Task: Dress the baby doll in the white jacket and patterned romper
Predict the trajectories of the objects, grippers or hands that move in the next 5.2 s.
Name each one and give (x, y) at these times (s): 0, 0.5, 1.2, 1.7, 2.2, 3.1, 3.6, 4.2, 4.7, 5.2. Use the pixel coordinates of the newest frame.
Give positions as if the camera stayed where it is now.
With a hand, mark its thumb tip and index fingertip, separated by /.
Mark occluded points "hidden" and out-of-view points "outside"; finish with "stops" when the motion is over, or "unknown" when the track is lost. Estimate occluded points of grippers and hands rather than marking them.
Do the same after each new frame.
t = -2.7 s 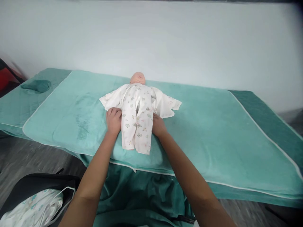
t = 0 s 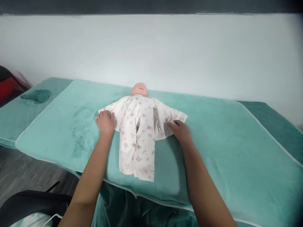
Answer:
left hand: (112, 114)/(109, 112) (115, 112)/(112, 117) (127, 110)/(128, 110) (136, 92)/(137, 92) (138, 95)/(139, 97) (139, 93)/(138, 94) (139, 94)/(138, 94) (139, 98)/(137, 92) (139, 98)/(139, 93) (139, 95)/(141, 97)
right hand: (167, 123)/(169, 123) (146, 120)/(142, 119) (153, 105)/(154, 112) (146, 94)/(145, 98) (141, 99)/(142, 100) (141, 96)/(140, 96) (141, 97)/(140, 97) (139, 99)/(142, 95) (140, 99)/(142, 94) (144, 97)/(142, 97)

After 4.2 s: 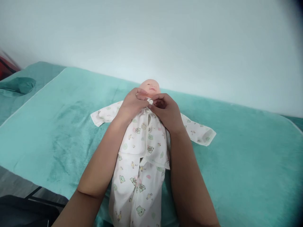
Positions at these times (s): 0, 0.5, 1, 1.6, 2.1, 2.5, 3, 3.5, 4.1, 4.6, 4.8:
left hand: (148, 104)/(146, 95) (147, 105)/(149, 97) (149, 99)/(150, 103) (142, 100)/(150, 100) (144, 104)/(148, 105) (146, 114)/(146, 116) (148, 112)/(148, 115) (150, 113)/(150, 115) (150, 114)/(150, 114) (151, 115)/(150, 112) (148, 115)/(149, 111)
right hand: (148, 106)/(152, 100) (149, 106)/(153, 99) (155, 104)/(152, 103) (162, 105)/(152, 105) (155, 105)/(158, 111) (148, 121)/(154, 124) (155, 115)/(156, 117) (156, 116)/(155, 117) (154, 118)/(155, 115) (150, 120)/(152, 115) (150, 121)/(151, 114)

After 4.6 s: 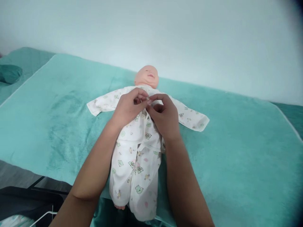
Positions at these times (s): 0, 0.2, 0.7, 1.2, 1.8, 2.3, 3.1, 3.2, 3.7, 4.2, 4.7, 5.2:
left hand: (149, 101)/(148, 98) (146, 101)/(146, 97) (144, 103)/(144, 103) (142, 117)/(140, 120) (142, 117)/(143, 119) (143, 119)/(143, 117) (144, 118)/(141, 116) (145, 118)/(141, 116) (139, 119)/(142, 116) (135, 122)/(140, 115) (140, 121)/(138, 115) (138, 121)/(141, 115)
right hand: (148, 107)/(150, 102) (148, 107)/(149, 100) (152, 106)/(155, 110) (145, 121)/(153, 125) (153, 122)/(148, 120) (148, 117)/(149, 117) (145, 124)/(148, 119) stops

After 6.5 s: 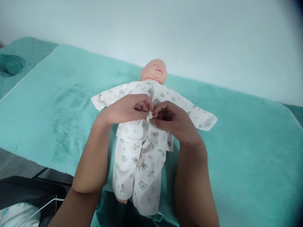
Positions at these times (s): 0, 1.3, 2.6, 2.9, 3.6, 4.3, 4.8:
white baby jacket: (150, 113) (145, 130) (148, 114) stops
left hand: (145, 116)/(151, 113) (117, 139)/(120, 138) (100, 101)/(102, 92) (94, 105)/(93, 94) (125, 195)/(123, 185) (118, 198)/(121, 195) (107, 195)/(115, 193)
right hand: (151, 120)/(155, 115) (159, 150)/(156, 148) (198, 117)/(200, 109) (194, 122)/(196, 115) (140, 207)/(147, 202) (125, 197)/(128, 195) (130, 203)/(126, 202)

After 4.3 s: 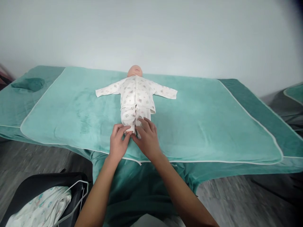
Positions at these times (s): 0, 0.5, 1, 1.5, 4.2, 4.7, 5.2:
bundle of white clothes with teal print: (40, 208) (40, 208) (40, 208) (40, 208) hidden (152, 146) (169, 128)
left hand: (130, 132)/(130, 128) (123, 141)/(127, 136) (116, 120)/(117, 116) (128, 95)/(126, 91) unknown
right hand: (133, 134)/(135, 132) (137, 142)/(135, 141) (152, 125)/(150, 123) (150, 95)/(148, 97) (147, 220)/(129, 208) unknown

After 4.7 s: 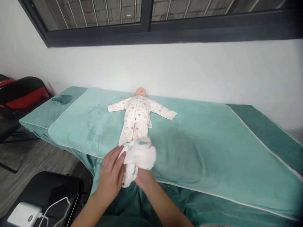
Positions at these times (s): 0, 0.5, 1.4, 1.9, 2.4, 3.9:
bundle of white clothes with teal print: (137, 158) (158, 144) (184, 127) stops
left hand: (122, 166)/(127, 153) (122, 141)/(125, 134) (138, 99)/(141, 96) (137, 101)/(140, 99) (138, 102)/(141, 101) (135, 102)/(132, 103)

